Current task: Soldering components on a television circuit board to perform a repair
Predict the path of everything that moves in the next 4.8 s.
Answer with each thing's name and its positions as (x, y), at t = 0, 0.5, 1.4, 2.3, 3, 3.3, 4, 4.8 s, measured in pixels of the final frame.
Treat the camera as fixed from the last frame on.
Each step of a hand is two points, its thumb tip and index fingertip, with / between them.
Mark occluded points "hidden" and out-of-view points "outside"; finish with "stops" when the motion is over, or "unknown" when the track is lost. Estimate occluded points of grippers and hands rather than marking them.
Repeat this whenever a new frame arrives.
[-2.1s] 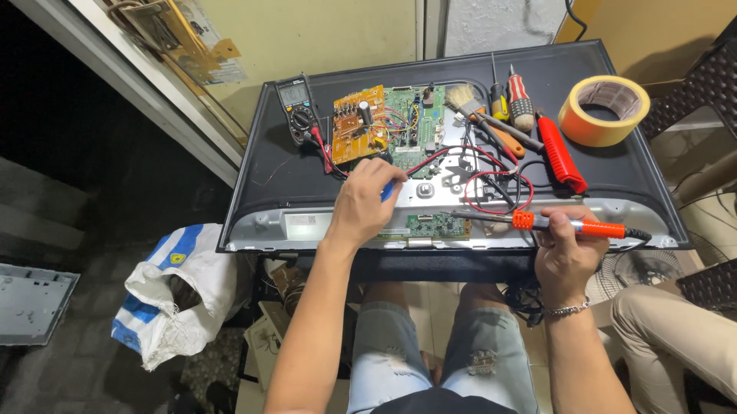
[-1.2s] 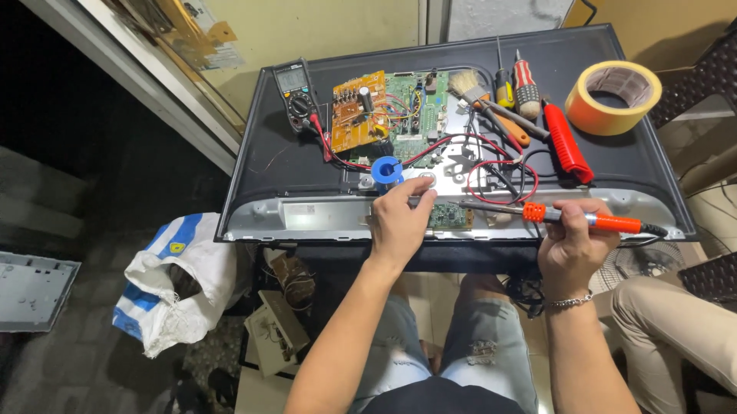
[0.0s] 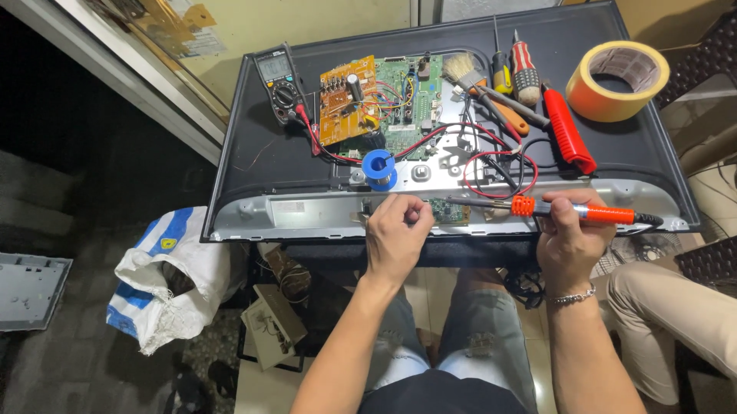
right hand: (560, 196)/(549, 201) (553, 198)/(543, 201) (552, 201)/(544, 202) (552, 202)/(545, 202) (550, 207)/(543, 205) (549, 209)/(543, 204) (552, 210)/(545, 204) (549, 217)/(545, 206)

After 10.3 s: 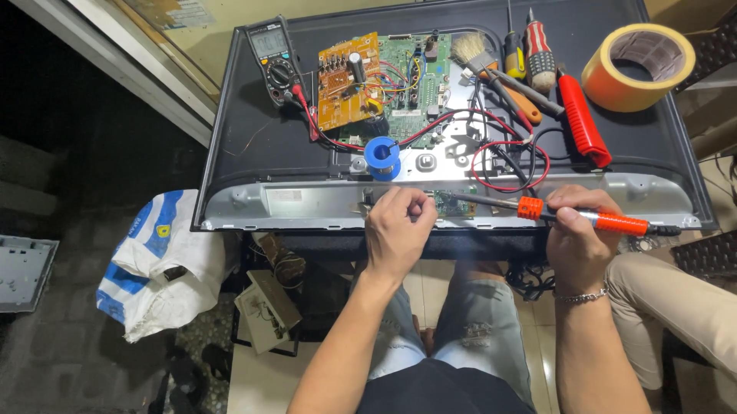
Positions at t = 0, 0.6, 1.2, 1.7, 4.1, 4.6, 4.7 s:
orange-handled soldering iron: (558, 214) (567, 212) (715, 112) (670, 60) (662, 144) (652, 162) (647, 165)
right hand: (564, 214)/(559, 207) (576, 215)/(569, 208) outside/(725, 114) (731, 74)/(676, 82) (710, 166)/(681, 137) (689, 178)/(657, 150) (687, 178)/(655, 151)

